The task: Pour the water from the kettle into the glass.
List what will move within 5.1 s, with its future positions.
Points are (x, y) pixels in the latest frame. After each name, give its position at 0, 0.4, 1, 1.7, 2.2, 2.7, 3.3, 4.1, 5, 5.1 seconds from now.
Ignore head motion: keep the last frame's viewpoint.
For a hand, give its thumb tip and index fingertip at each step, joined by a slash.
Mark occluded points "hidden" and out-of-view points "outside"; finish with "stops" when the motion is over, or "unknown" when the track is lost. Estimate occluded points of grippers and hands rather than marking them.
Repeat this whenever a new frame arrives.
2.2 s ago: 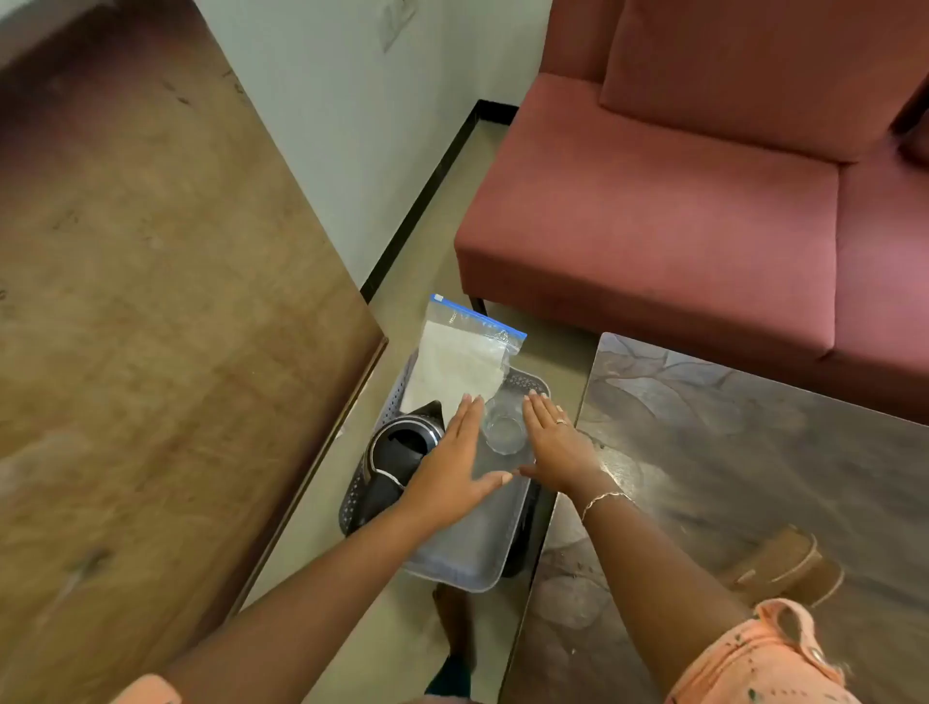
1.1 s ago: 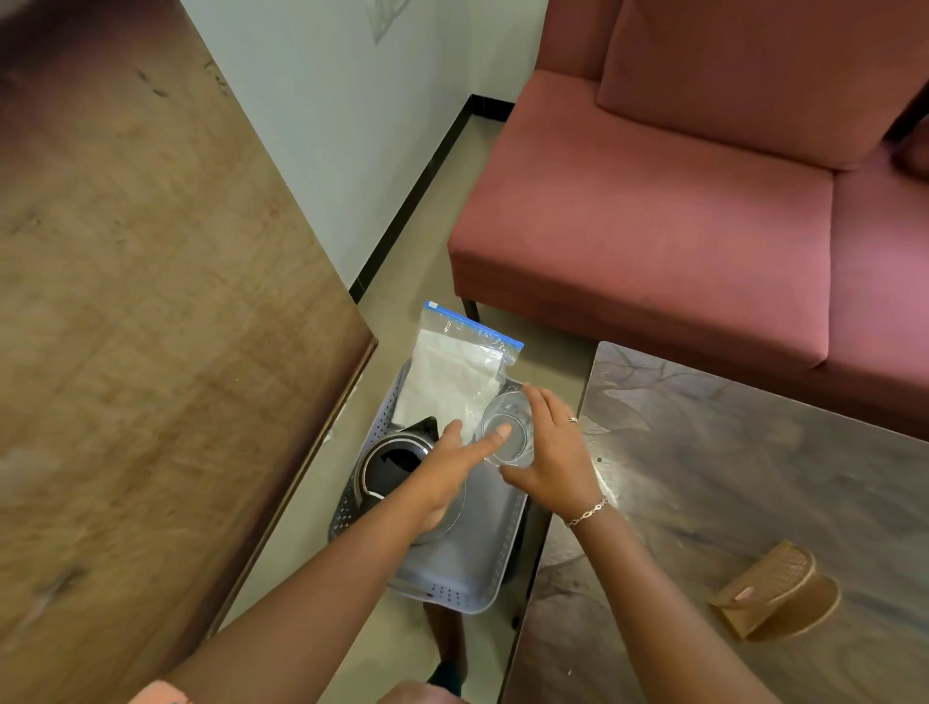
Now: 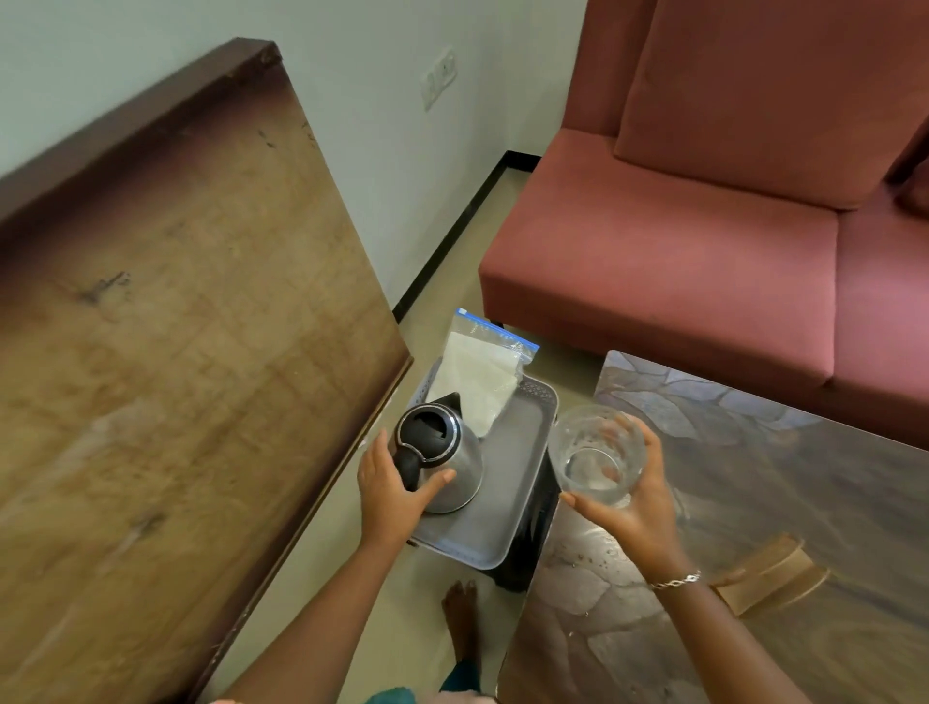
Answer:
clear drinking glass: (597, 454) (593, 454) (617, 460) (688, 478) (743, 499) (780, 542) (798, 572) (807, 582) (815, 603) (815, 604)
steel kettle with black handle: (437, 454) (432, 458) (445, 461) (467, 397) (541, 408) (579, 398) (594, 417) (596, 415) (595, 423) (596, 423)
left hand: (448, 475)/(385, 436) (406, 507)/(385, 490) (415, 483)/(408, 471) (427, 388)/(451, 363) (602, 334)/(624, 301) (769, 349)/(745, 306) (806, 387)/(795, 351) (867, 390)/(849, 360) (872, 408)/(851, 380) (879, 409)/(853, 380)
right hand: (558, 497)/(614, 412) (557, 501)/(604, 413) (580, 504)/(636, 416) (636, 520)/(710, 435) (683, 537)/(769, 456) (717, 576)/(808, 502) (731, 605)/(826, 533) (744, 617)/(837, 544) (752, 635)/(843, 564) (751, 635)/(845, 564)

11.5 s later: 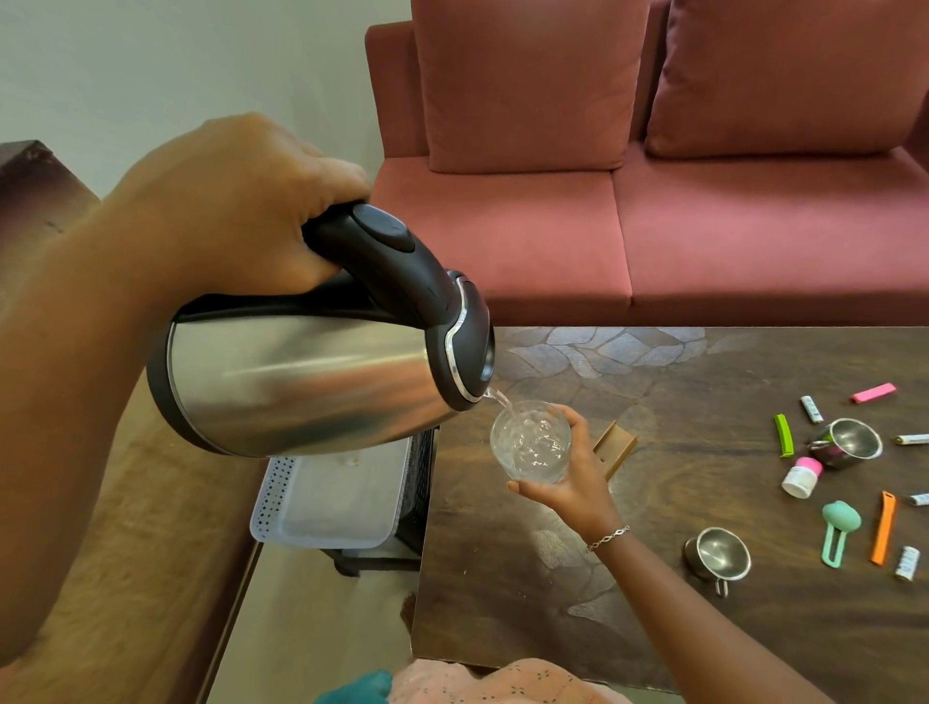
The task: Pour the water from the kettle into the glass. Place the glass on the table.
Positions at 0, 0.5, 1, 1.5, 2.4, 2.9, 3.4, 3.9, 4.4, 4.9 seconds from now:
clear drinking glass: hidden (530, 436) (526, 418) (505, 411) (438, 397) (424, 396) (421, 401) (429, 407) (456, 412) (511, 421)
steel kettle with black handle: hidden (326, 348) (343, 362) (323, 387) (294, 452) (300, 451) (311, 466) (311, 464) (305, 472) (305, 472)

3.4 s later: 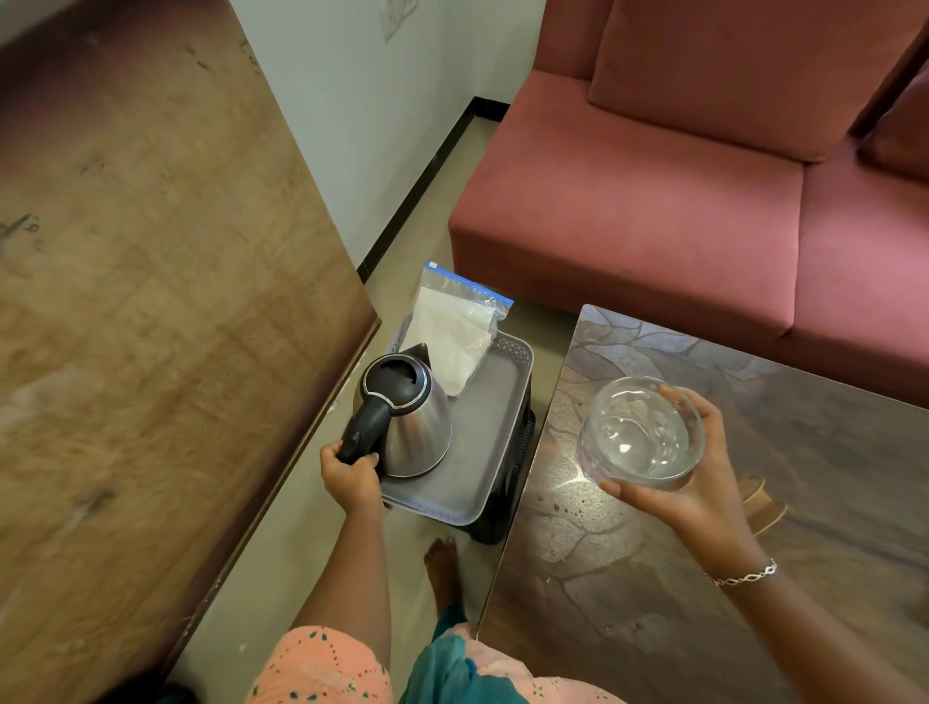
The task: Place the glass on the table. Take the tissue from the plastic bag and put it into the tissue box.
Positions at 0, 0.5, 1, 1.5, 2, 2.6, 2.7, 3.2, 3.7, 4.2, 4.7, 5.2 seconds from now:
clear drinking glass: (640, 435) (650, 446) (694, 470) (767, 506) (792, 547) (906, 567) outside outside (907, 487) (898, 489) (914, 494) (914, 494)
left hand: (379, 461)/(355, 445) (391, 455)/(344, 452) (674, 458)/(638, 461) (796, 527)/(730, 508) (823, 555)/(770, 538) outside/(909, 570) outside outside/(877, 493) outside/(895, 479) (920, 568)/(874, 487) (869, 560)/(827, 476) (698, 510)/(670, 432)
right hand: (601, 498)/(650, 393) (609, 514)/(666, 407) (664, 536)/(736, 433) (752, 578)/(815, 464) (787, 611)/(869, 478) outside outside outside (917, 505)/outside (905, 506)/outside (893, 532)/outside (752, 487)/(788, 436)

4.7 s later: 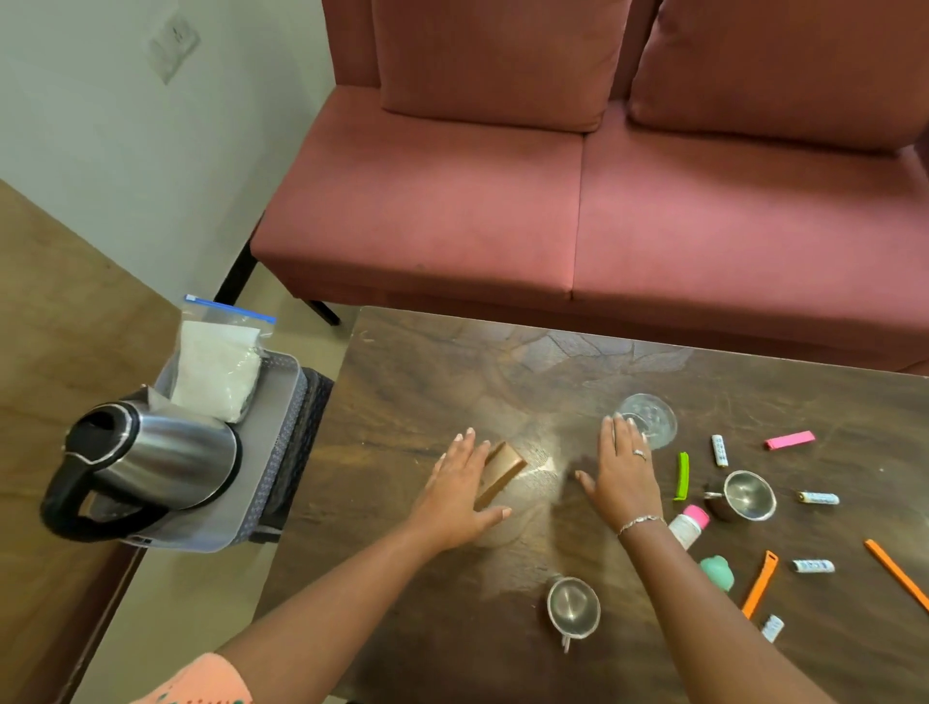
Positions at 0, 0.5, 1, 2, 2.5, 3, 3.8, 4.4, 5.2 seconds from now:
clear plastic bag with blue zip: (219, 360) (219, 360) (219, 360) (220, 347) (149, 335) (220, 401) (416, 472) (420, 519) (428, 474)
white tissue: (216, 370) (216, 370) (216, 370) (218, 358) (156, 346) (224, 411) (411, 482) (415, 531) (418, 487)
left hand: (510, 502)/(488, 430) (355, 491)/(337, 420) (214, 431)/(193, 375) (163, 349)/(154, 326) (106, 341)/(83, 318) (123, 383)/(119, 374) (380, 426)/(387, 418) (413, 463)/(411, 464) (352, 429)/(352, 432)
right hand: (578, 468)/(609, 414) (430, 455)/(458, 400) (287, 421)/(314, 375) (241, 327)/(260, 323) (168, 325)/(160, 326) (269, 359)/(240, 352) (395, 445)/(387, 425) (438, 465)/(433, 465) (565, 451)/(562, 449)

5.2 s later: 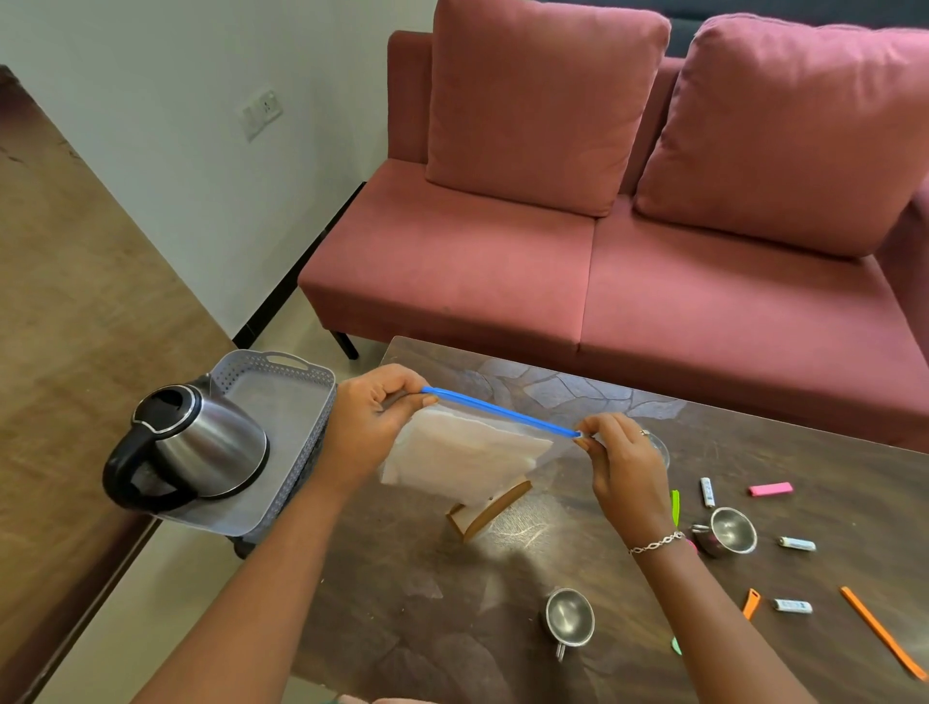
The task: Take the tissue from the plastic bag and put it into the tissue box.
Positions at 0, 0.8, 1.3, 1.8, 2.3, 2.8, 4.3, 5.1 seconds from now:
clear plastic bag with blue zip: (476, 443) (481, 445) (480, 447) (491, 453) (488, 460) (488, 454) (498, 469) (478, 487)
white tissue: (467, 453) (477, 455) (459, 414) (486, 425) (488, 456) (498, 448) (502, 453) (539, 441)
left hand: (427, 395)/(427, 397) (448, 405)/(445, 399) (483, 442)/(486, 439) (486, 453)/(488, 449) (461, 462)/(463, 457) (467, 465)/(473, 432) (505, 497)/(495, 441) (456, 468)/(481, 438)
right hand: (584, 441)/(582, 437) (520, 428)/(520, 436) (492, 446)/(489, 448) (495, 453)/(487, 451) (515, 455)/(514, 461) (530, 450)/(526, 447) (519, 487)/(509, 472) (591, 391)/(574, 380)

